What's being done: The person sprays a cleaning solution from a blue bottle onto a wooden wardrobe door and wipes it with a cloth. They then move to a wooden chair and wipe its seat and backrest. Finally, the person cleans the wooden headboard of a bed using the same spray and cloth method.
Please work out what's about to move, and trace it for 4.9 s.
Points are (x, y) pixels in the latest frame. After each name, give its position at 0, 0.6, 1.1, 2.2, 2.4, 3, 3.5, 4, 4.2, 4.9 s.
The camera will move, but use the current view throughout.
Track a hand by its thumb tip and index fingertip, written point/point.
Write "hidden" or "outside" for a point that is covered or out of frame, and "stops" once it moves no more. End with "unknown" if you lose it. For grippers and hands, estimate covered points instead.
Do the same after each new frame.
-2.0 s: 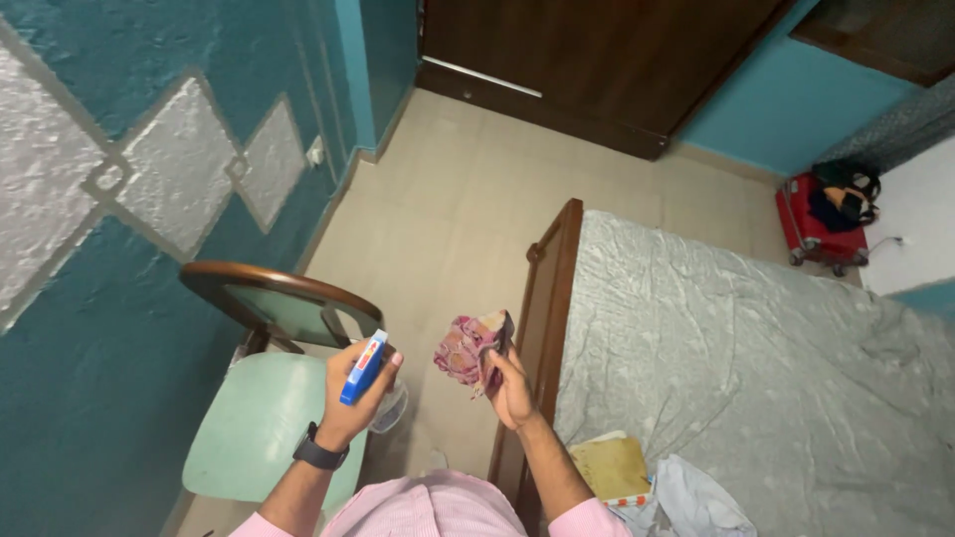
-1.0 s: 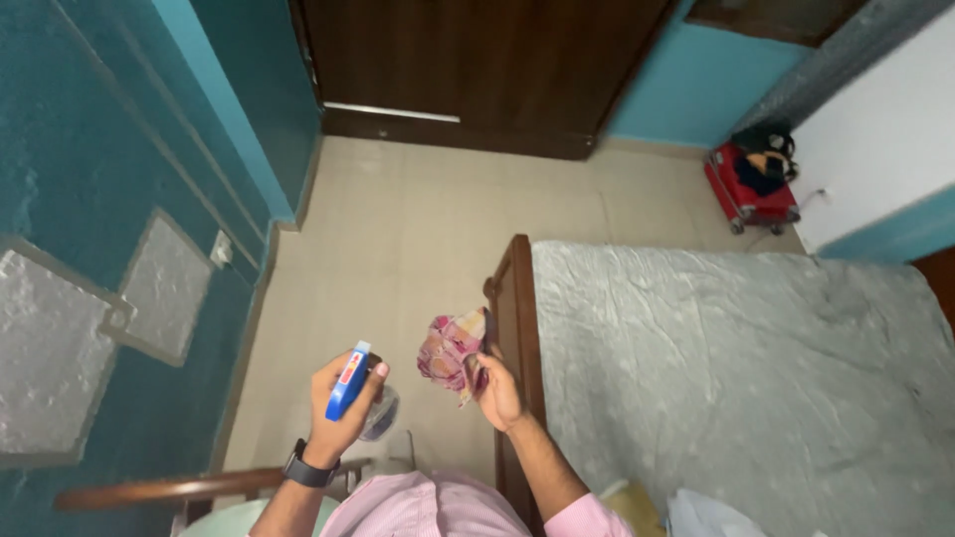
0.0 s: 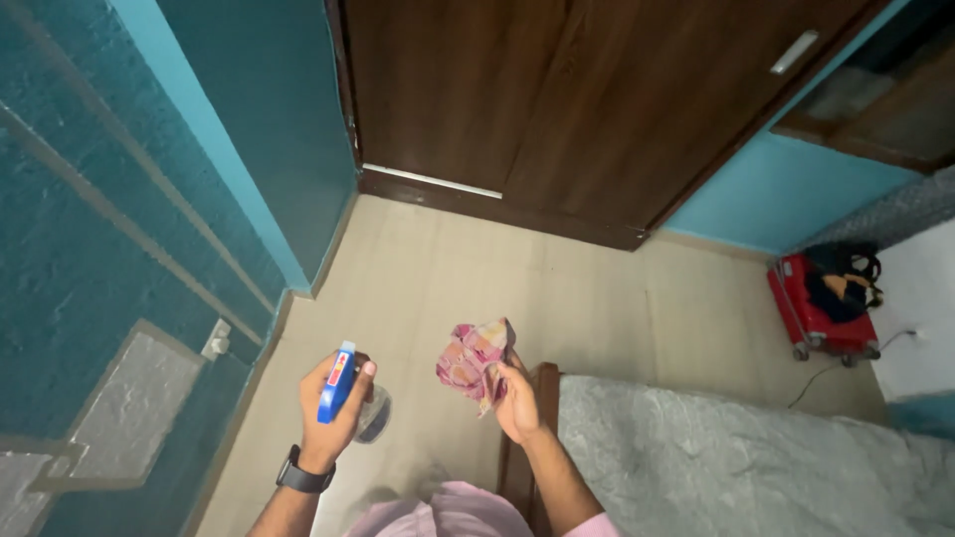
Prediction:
clear spray bottle with blue trigger head: (351, 394) (362, 224) (320, 91) outside outside outside outside outside stops
pink and white patterned cloth: (475, 359) (460, 227) (426, 136) outside outside outside outside outside outside outside
left hand: (372, 365)/(371, 372) (380, 201)/(378, 213) (340, 75)/(333, 88) outside outside outside outside outside stops
right hand: (505, 367)/(494, 341) (482, 230)/(477, 212) (445, 137)/(445, 125) outside outside outside outside outside outside outside

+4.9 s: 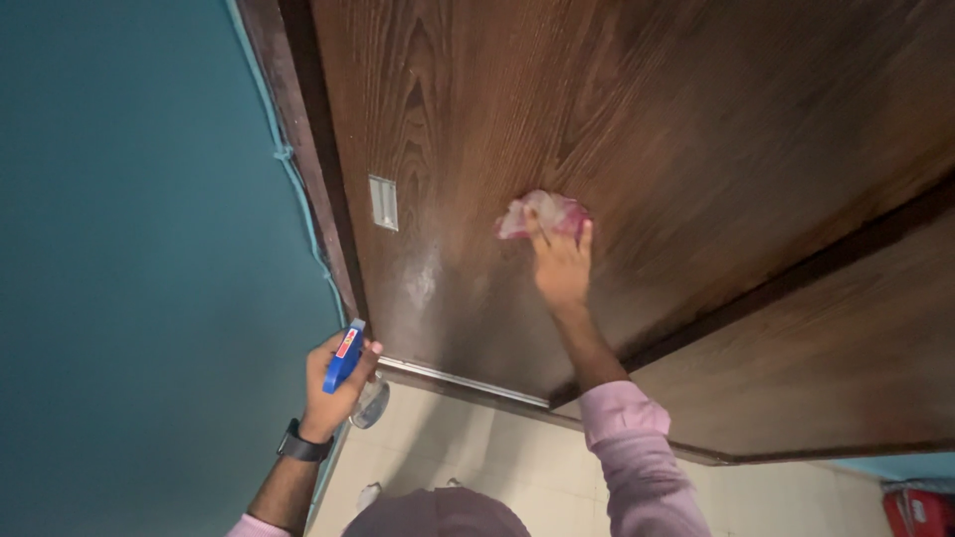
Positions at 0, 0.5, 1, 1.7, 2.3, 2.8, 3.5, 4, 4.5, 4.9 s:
clear spray bottle with blue trigger head: (355, 374) (341, 382) (353, 377) (371, 365) (412, 349) (417, 359) (392, 328) (430, 328) (453, 315) (446, 314)
pink and white patterned cloth: (543, 218) (542, 170) (542, 165) (547, 161) (684, 198) (683, 202) (632, 181) (756, 222) (677, 198) (800, 235)
left hand: (378, 346)/(372, 353) (364, 352)/(358, 360) (377, 347)/(370, 355) (395, 338)/(388, 343) (434, 324)/(427, 329) (439, 335)/(432, 338) (417, 307)/(409, 311) (450, 308)/(444, 310) (474, 293)/(467, 297) (466, 293)/(459, 298)
right hand: (541, 243)/(531, 206) (547, 201)/(534, 160) (548, 199)/(537, 154) (552, 199)/(538, 153) (666, 221)/(690, 183) (652, 215)/(685, 188) (607, 203)/(633, 168) (724, 222)/(764, 204) (649, 213)/(684, 184) (769, 236)/(823, 223)

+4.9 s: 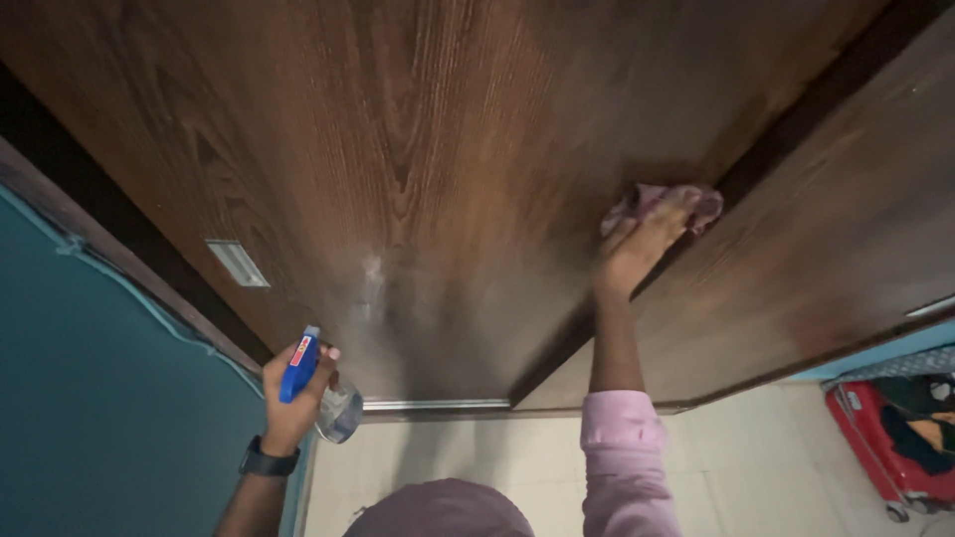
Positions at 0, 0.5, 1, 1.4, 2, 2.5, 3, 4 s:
clear spray bottle with blue trigger head: (318, 385) (308, 402) (269, 425) (205, 453) (145, 470) (102, 496) (112, 482) (91, 491)
pink and white patterned cloth: (661, 209) (633, 202) (418, 229) (390, 202) (351, 205) (274, 163) (252, 188) (137, 165)
left hand: (336, 354)/(331, 361) (323, 368)/(318, 372) (282, 389)/(279, 399) (217, 411)/(220, 421) (161, 428)/(162, 438) (125, 453)/(124, 461) (132, 442)/(134, 450) (113, 448)/(112, 454)
right hand: (633, 216)/(679, 192) (595, 206)/(644, 189) (403, 255)/(410, 220) (372, 232)/(380, 190) (333, 236)/(339, 192) (265, 199)/(260, 151) (257, 224)/(233, 182) (169, 206)/(107, 162)

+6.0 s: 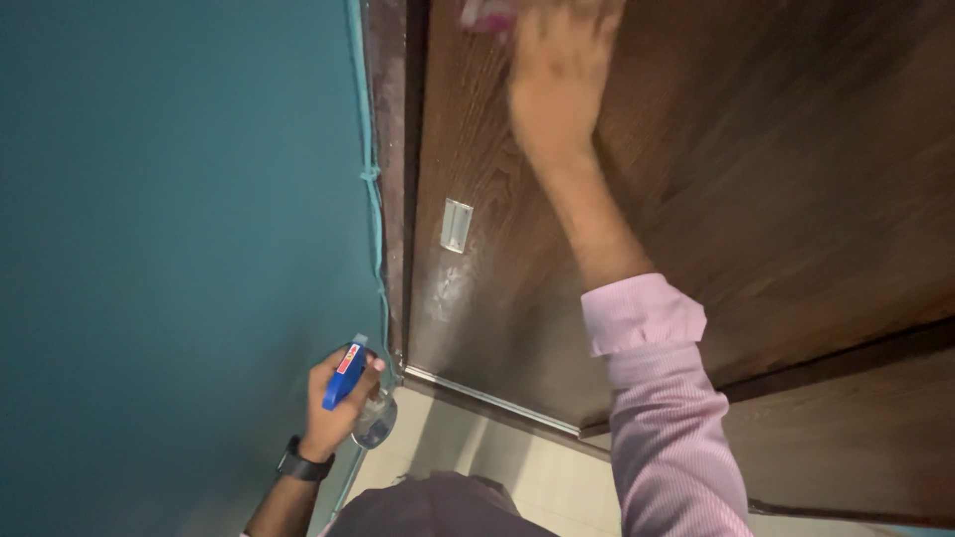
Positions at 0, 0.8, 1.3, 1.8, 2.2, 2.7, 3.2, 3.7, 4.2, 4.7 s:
clear spray bottle with blue trigger head: (358, 392) (349, 385) (346, 401) (393, 391) (452, 380) (491, 382) (505, 388) (517, 386) (541, 383) (524, 391)
pink and white patterned cloth: (495, 13) hidden hidden (625, 4) (735, 36) (687, 160) (686, 198) (762, 219) (774, 241) (863, 281)
left hand: (380, 363)/(375, 369) (374, 357)/(368, 364) (368, 371)/(364, 375) (417, 365)/(410, 369) (474, 357)/(467, 361) (515, 358)/(508, 360) (527, 364)/(520, 366) (539, 364)/(533, 366) (563, 363)/(555, 365) (545, 368)/(537, 369)

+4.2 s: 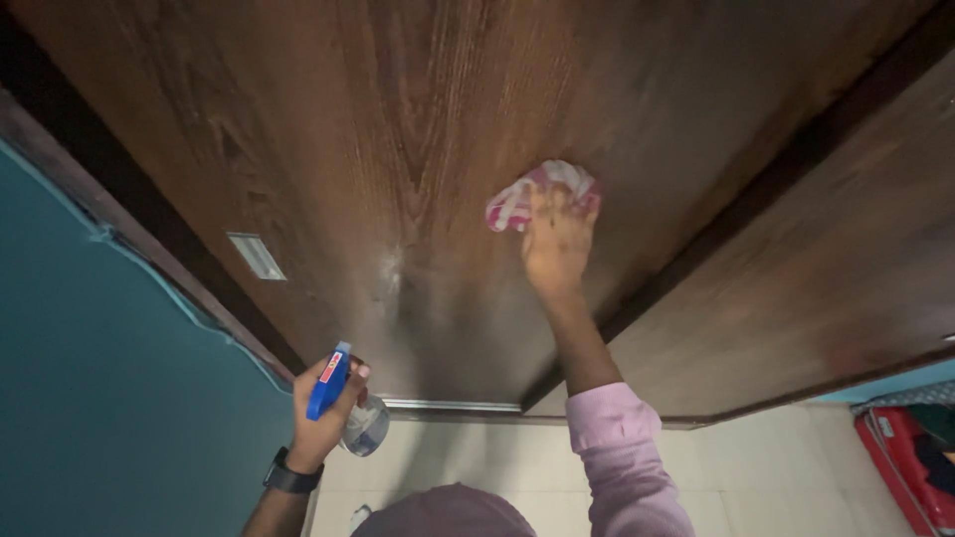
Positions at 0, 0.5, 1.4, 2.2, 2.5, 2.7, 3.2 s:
clear spray bottle with blue trigger head: (345, 400) (329, 413) (285, 422) (226, 456) (217, 462) (205, 467) (165, 483)
pink and white patterned cloth: (542, 194) (633, 209) (520, 223) (440, 231) (383, 226) (343, 221) (230, 220)
left hand: (365, 372)/(360, 376) (348, 383)/(343, 386) (303, 390)/(299, 397) (244, 417)/(242, 423) (234, 424)/(231, 431) (220, 428)/(217, 435) (178, 442)/(180, 447)
right hand: (529, 225)/(534, 184) (621, 211)/(619, 192) (494, 237)/(518, 216) (420, 255)/(439, 222) (371, 253)/(373, 219) (343, 250)/(335, 216) (247, 248)/(220, 222)

